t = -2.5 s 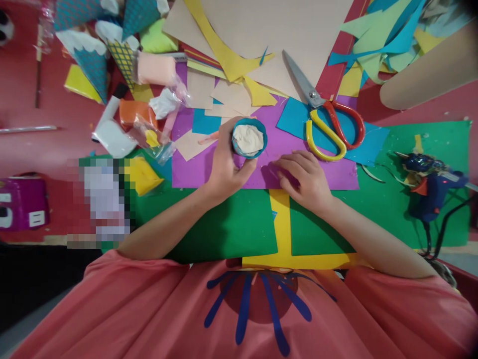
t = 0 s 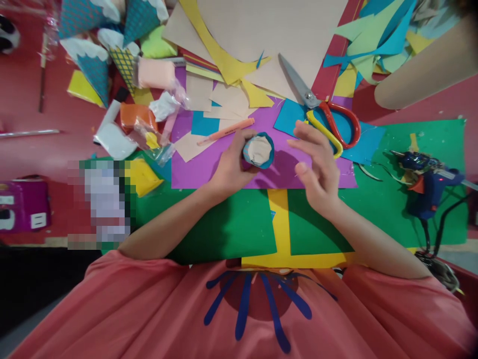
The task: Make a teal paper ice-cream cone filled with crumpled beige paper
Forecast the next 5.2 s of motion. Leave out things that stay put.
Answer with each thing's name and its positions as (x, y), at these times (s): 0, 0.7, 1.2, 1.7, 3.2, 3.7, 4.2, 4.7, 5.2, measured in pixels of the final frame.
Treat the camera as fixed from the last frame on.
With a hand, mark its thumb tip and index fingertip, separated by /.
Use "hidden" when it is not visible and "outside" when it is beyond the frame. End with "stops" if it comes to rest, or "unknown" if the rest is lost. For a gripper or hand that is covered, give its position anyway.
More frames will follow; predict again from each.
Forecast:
teal paper cone filled with beige paper: (258, 152) (259, 153) (260, 154) (263, 160) (269, 161) (267, 154) (266, 156) (266, 155) (267, 161)
left hand: (260, 162)/(261, 139) (262, 162)/(260, 139) (261, 163)/(262, 140) (264, 175)/(263, 142) (261, 170)/(270, 149) (264, 169)/(267, 141) (265, 167)/(267, 143) (266, 168)/(268, 141) (267, 171)/(263, 148)
right hand: (295, 165)/(282, 144) (316, 141)/(290, 120) (322, 135)/(285, 127) (275, 193)/(262, 155) (272, 183)/(262, 155) (278, 183)/(268, 155) (272, 182)/(261, 152) (278, 179)/(266, 154) (273, 179)/(263, 157)

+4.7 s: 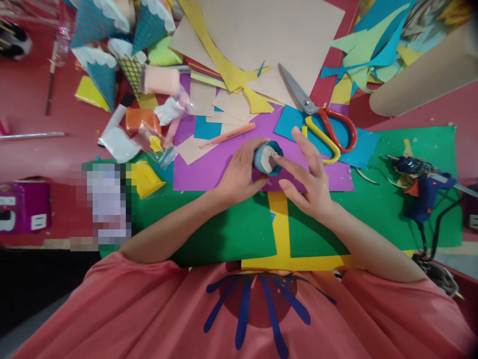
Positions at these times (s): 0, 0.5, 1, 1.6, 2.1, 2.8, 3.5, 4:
teal paper cone filled with beige paper: (267, 159) (267, 165) (266, 164) (265, 159) (265, 160) (256, 145) (234, 143) (234, 143)
large beige paper sheet: (263, 37) (263, 37) (263, 37) (263, 37) (263, 37) (263, 37) (263, 37) (261, 23)
left hand: (267, 171)/(268, 145) (267, 174)/(264, 152) (267, 173)/(261, 151) (263, 168)/(261, 147) (263, 171)/(260, 144) (250, 158)/(257, 134) (236, 120)/(241, 120) (272, 103)/(273, 97)
right hand: (279, 181)/(267, 158) (274, 182)/(264, 160) (274, 181)/(264, 157) (274, 182)/(264, 161) (276, 179)/(266, 155) (299, 159)/(288, 150) (300, 150)/(292, 140) (304, 145)/(298, 136)

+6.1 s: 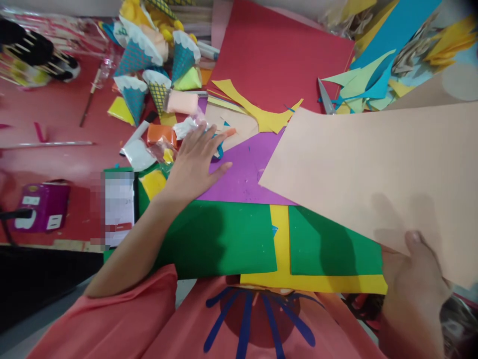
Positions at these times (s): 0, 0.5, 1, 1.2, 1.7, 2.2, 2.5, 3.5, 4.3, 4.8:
large beige paper sheet: (381, 175) (347, 178) (306, 169) (305, 172) (304, 168) (288, 154) (295, 151) hidden hidden hidden
red paper sheet: (280, 62) (280, 62) (280, 62) (280, 62) (280, 62) (280, 62) (280, 62) (280, 62) (295, 68) hidden
curved yellow paper scrap: (261, 117) (261, 117) (261, 117) (261, 117) (261, 117) (259, 121) (256, 129) hidden hidden hidden
left hand: (229, 161)/(230, 134) (270, 221)/(283, 200) (268, 214)/(275, 192) (275, 219)/(282, 195) (245, 207)/(253, 187) (250, 210)/(253, 190) (268, 220)/(270, 196) unknown

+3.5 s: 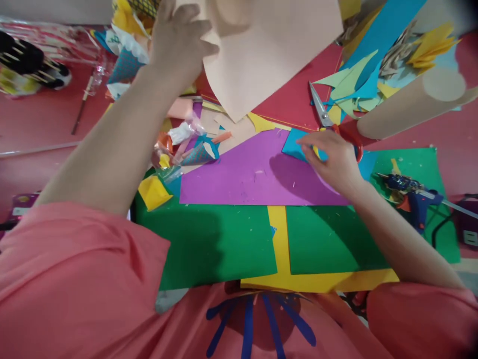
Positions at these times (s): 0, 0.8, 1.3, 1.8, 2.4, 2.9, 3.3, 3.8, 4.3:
large beige paper sheet: hidden hidden hidden (268, 75) (248, 121) stops
red paper sheet: (299, 95) (287, 72) hidden hidden (290, 118) (287, 119) (288, 112) (293, 158) (295, 179)
red paper sheet: hidden (250, 101) hidden hidden hidden hidden (271, 65) stops
right hand: (302, 145)/(292, 145) (291, 104)/(284, 96) unknown

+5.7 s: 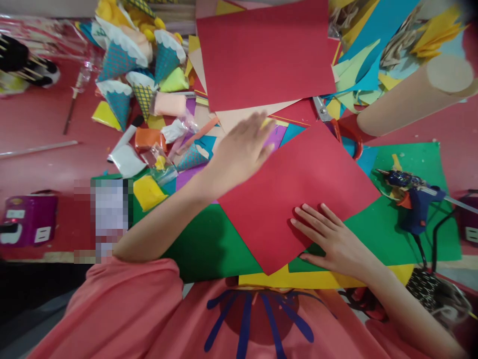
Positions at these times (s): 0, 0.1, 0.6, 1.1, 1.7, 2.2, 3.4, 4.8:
red paper sheet: (299, 191) (300, 191) (274, 184) (258, 182) (266, 190) (265, 181) (269, 171) (275, 172)
left hand: (270, 147)/(273, 124) (273, 178)/(278, 156) (244, 193)/(244, 165) (226, 190)/(224, 163) (229, 194)/(234, 177) (196, 170)/(210, 158) (233, 206)/(231, 211) (272, 199)/(242, 204)
right hand: (300, 250)/(290, 220) (298, 249)/(289, 216) (307, 205)/(305, 178) (318, 180)/(320, 159) (289, 255)/(282, 222) (294, 246)/(285, 225) (322, 217)/(309, 211) (295, 217)/(293, 222)

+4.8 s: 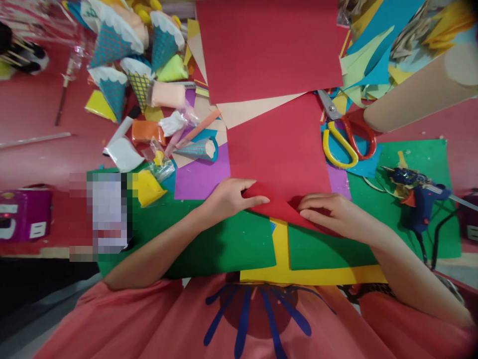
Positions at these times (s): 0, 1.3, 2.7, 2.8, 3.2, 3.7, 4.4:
red paper sheet: (278, 168) (278, 166) (274, 156) (274, 156) (274, 157) (272, 154) (272, 152)
left hand: (275, 196)/(243, 200) (252, 196)/(236, 206) (258, 202)/(269, 182) (254, 198)/(264, 178) (271, 214)/(278, 186) (271, 210)/(277, 183) (271, 207)/(275, 180)
right hand: (298, 214)/(296, 219) (322, 222)/(316, 223) (303, 177)/(301, 182) (301, 177)/(300, 182) (302, 177)/(297, 160) (299, 172)/(295, 148) (302, 174)/(296, 151)

